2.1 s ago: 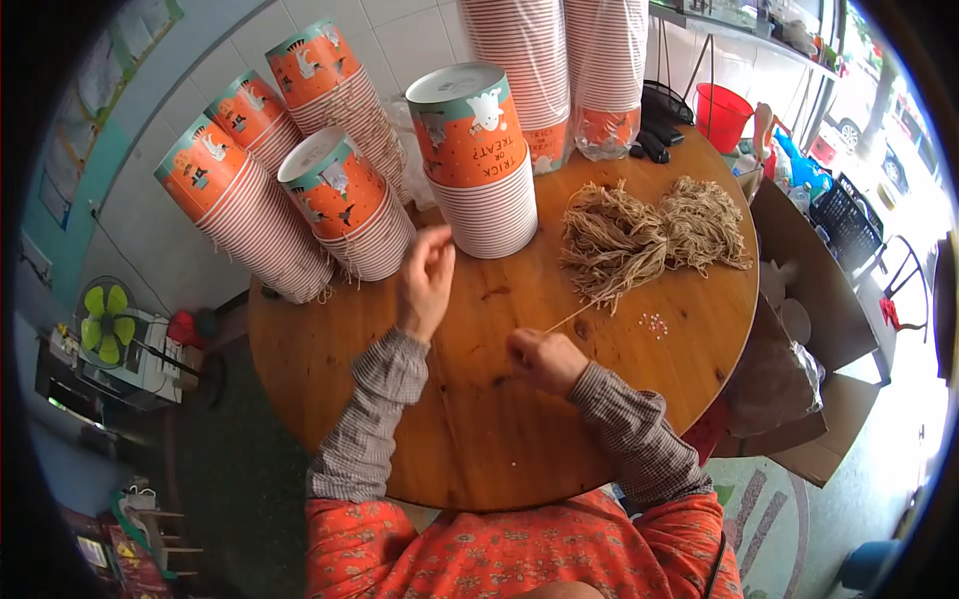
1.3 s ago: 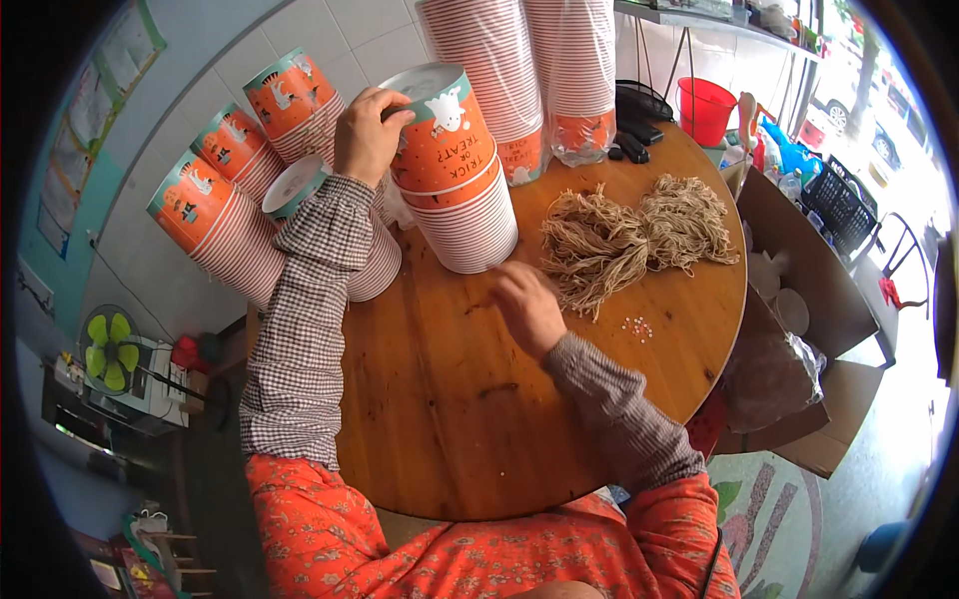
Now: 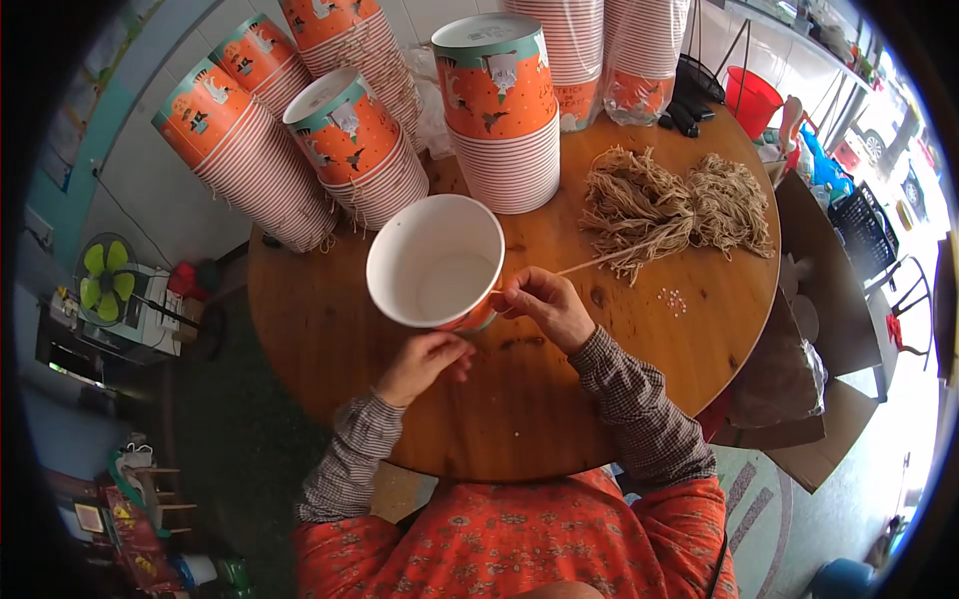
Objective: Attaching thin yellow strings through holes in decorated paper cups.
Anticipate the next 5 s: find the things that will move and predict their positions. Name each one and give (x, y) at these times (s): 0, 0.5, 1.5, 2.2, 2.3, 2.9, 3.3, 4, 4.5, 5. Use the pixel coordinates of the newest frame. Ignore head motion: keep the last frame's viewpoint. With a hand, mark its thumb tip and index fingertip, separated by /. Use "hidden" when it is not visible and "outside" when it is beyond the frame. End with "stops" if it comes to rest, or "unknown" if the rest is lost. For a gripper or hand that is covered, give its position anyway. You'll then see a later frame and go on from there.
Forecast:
orange Halloween paper cup: (437, 265) (437, 265) (437, 265) (437, 265) (437, 265) (451, 243) (458, 258) (456, 264) (456, 262) (441, 272)
thin yellow string: (578, 267) (563, 278) (553, 287) (556, 287) (556, 287) (593, 286) (583, 283) (578, 279) (578, 286) (566, 283)
left hand: (461, 342)/(469, 353) (482, 315)/(486, 332) (467, 337)/(470, 347) (462, 333)/(457, 331) (463, 331)/(458, 327) (489, 276)/(479, 234) (477, 283)/(474, 247) (497, 302)/(494, 266) (496, 286)/(501, 280) (490, 294)/(493, 286)
right hand: (509, 289)/(507, 293) (507, 324)/(505, 318) (493, 342)/(499, 335) (489, 337)/(493, 328) (491, 335)/(494, 324) (532, 264)/(528, 267) (522, 278)/(518, 274) (509, 290)/(515, 284) (511, 295)/(519, 287) (504, 301)/(509, 294)

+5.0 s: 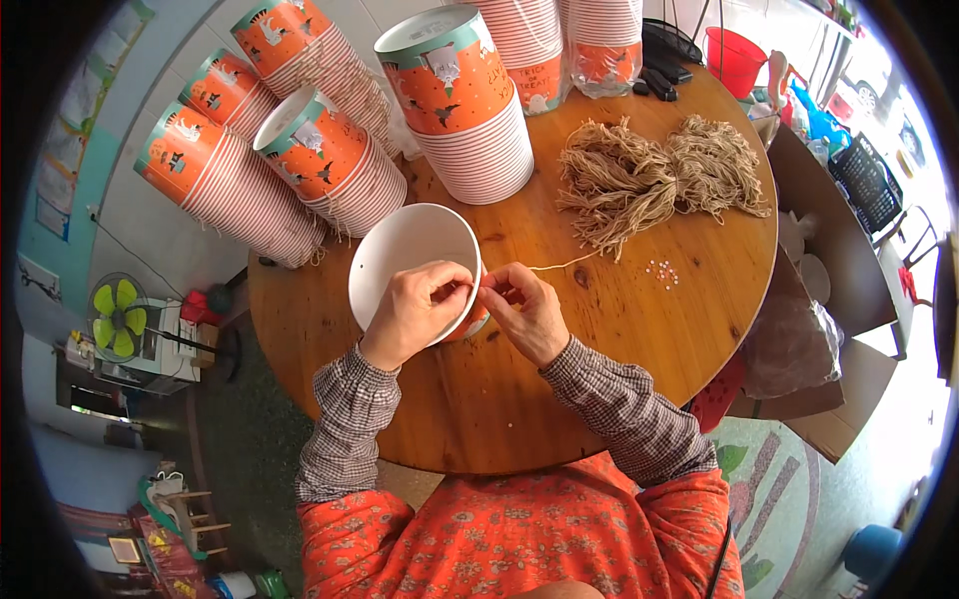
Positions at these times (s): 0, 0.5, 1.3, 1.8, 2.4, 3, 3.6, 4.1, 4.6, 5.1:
orange Halloween paper cup: (418, 271) (431, 271) (442, 276) (444, 275) stops
thin yellow string: (542, 268) (562, 245) (522, 315) (517, 331) (521, 326) (517, 339) (525, 329) (521, 331) (524, 336) (516, 345)
left hand: (463, 288)/(466, 280) (456, 260)/(460, 264) (476, 280)/(486, 282) (483, 277)/(488, 277) (494, 281)/(496, 270) (483, 262)/(489, 272) (498, 280)/(509, 285) (491, 276)/(499, 281) stops
right hand: (481, 294)/(487, 286) (510, 280)/(505, 269) (515, 265)/(517, 251) (507, 288)/(502, 270) (519, 271)/(517, 265) (515, 301)/(514, 291) (507, 273)/(512, 276) (517, 259)/(508, 262) (507, 284)/(505, 272) (505, 293)/(509, 282)

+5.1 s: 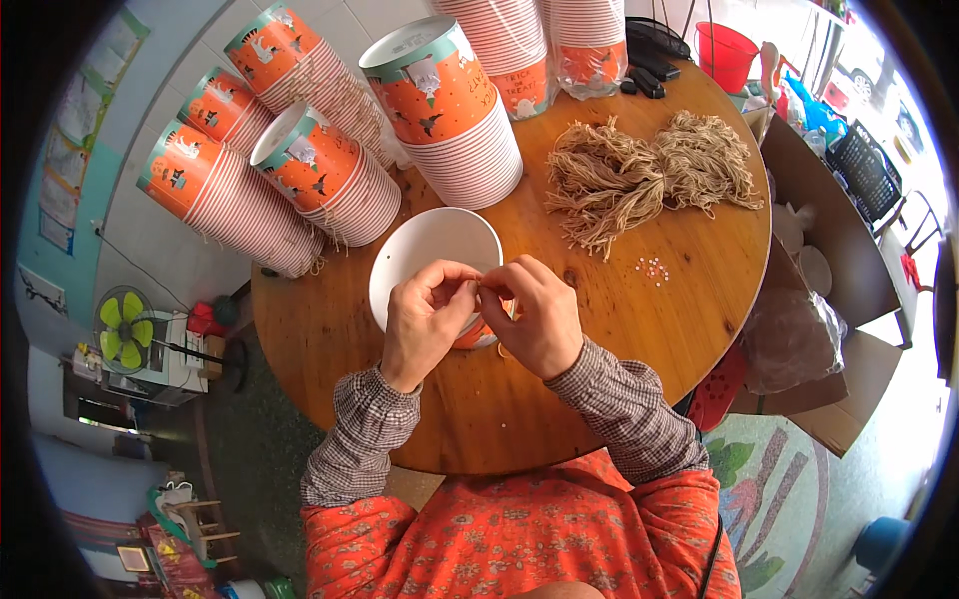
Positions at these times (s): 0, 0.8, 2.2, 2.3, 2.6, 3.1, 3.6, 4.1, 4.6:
thin yellow string: (502, 344) (503, 344) (500, 340) (500, 338) (504, 334) (513, 323) (527, 317) (521, 313) (547, 325)
left hand: (472, 281)/(478, 280) (469, 283)/(472, 283) (458, 279)/(470, 282) (457, 279)/(470, 280) (468, 287)/(479, 284) (473, 287)/(480, 288) (477, 303)/(475, 306) (491, 299)/(489, 298) (490, 309)/(486, 304)
right hand: (490, 294)/(493, 284) (489, 291)/(494, 285) (485, 296)/(486, 281) (485, 294)/(487, 279) (491, 295)/(489, 279) (509, 272)/(506, 268) (515, 259)/(514, 267) (507, 286)/(508, 278) (521, 289)/(521, 301)

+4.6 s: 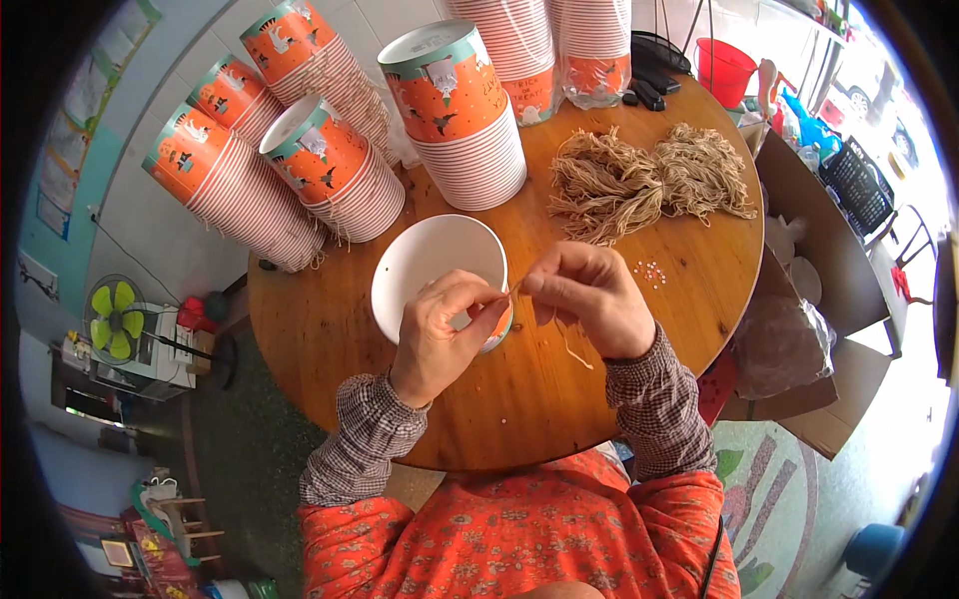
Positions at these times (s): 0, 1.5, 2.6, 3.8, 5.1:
orange Halloween paper cup: (441, 283) (503, 295) (429, 283) (429, 283) (435, 276)
thin yellow string: (556, 317) (559, 271) (498, 268) (466, 280) (449, 209)
left hand: (500, 302)/(496, 296) (472, 361)/(471, 356) (516, 346)/(534, 348) (490, 332)/(487, 339) (428, 307)/(430, 274)
right hand: (534, 281)/(533, 293) (615, 227)/(598, 242) (568, 260)/(552, 260) (511, 342)/(512, 335) (482, 288)/(482, 285)

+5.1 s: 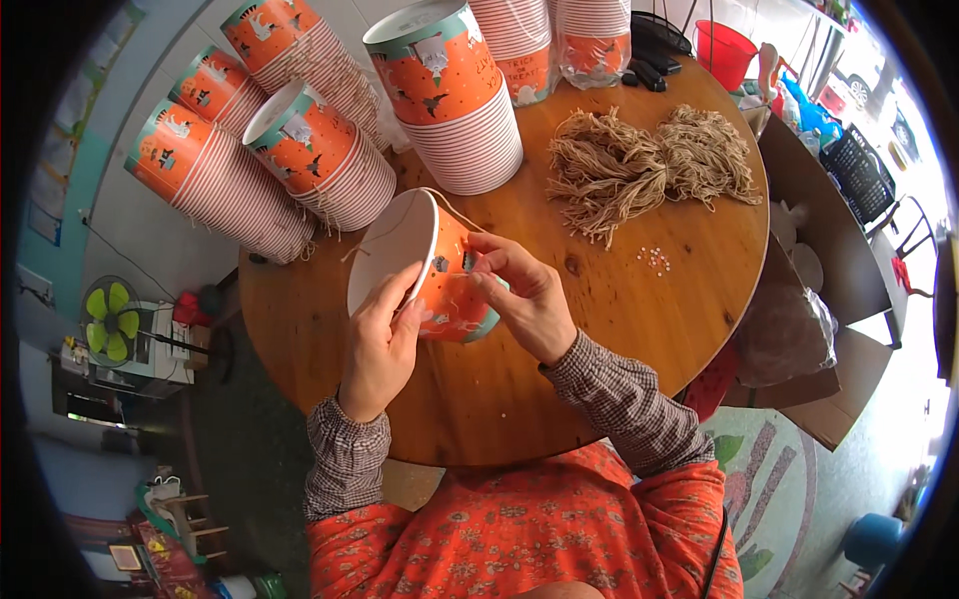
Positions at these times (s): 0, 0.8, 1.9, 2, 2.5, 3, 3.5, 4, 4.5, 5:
orange Halloween paper cup: (424, 270) (423, 283) (423, 306) (418, 317) (420, 293) (421, 296) (422, 298) (411, 302) (414, 294) (418, 297)
thin yellow string: (437, 196) (431, 205) (496, 255) (493, 261) (469, 235) (460, 235) (451, 236) (403, 277) (399, 288) (410, 287)
left hand: (418, 302)/(419, 267) (404, 314)/(408, 284) (449, 316)/(456, 307) (456, 321)/(460, 311) (437, 313)/(434, 307) (479, 318)/(477, 299) (474, 309)/(476, 305) (453, 298)/(454, 299) (461, 306)/(463, 295) (470, 312)/(470, 308)
right hand: (475, 280)/(475, 276) (454, 303)/(457, 298) (477, 321)/(480, 306) (483, 323)/(485, 308) (478, 337)/(476, 318) (495, 306)/(492, 291) (494, 291)/(497, 297) (501, 302)/(501, 307) (492, 283)/(497, 281) (494, 282)/(488, 278)

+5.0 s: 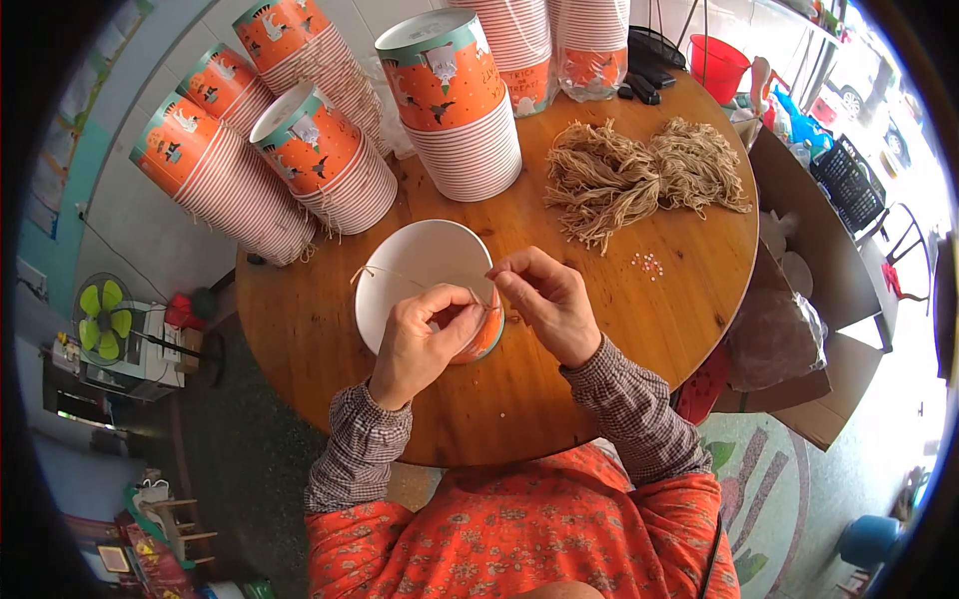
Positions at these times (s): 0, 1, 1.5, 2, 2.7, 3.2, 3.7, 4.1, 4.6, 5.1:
left hand: (477, 308)/(477, 304) (471, 310)/(471, 305) (486, 292)/(484, 303) (491, 310)/(495, 303) (478, 291)/(491, 297) (473, 295)/(488, 299) (473, 292)/(473, 289) (475, 301)/(475, 290) (473, 305)/(475, 305) (457, 289)/(474, 288)
right hand: (501, 280)/(494, 277) (527, 282)/(526, 286) (516, 338)/(515, 322) (510, 311)/(514, 297) (513, 320)/(513, 306) (505, 294)/(503, 284) (500, 308)/(503, 301) (500, 309)/(504, 299) (499, 307)/(501, 296) (497, 296)/(498, 276)

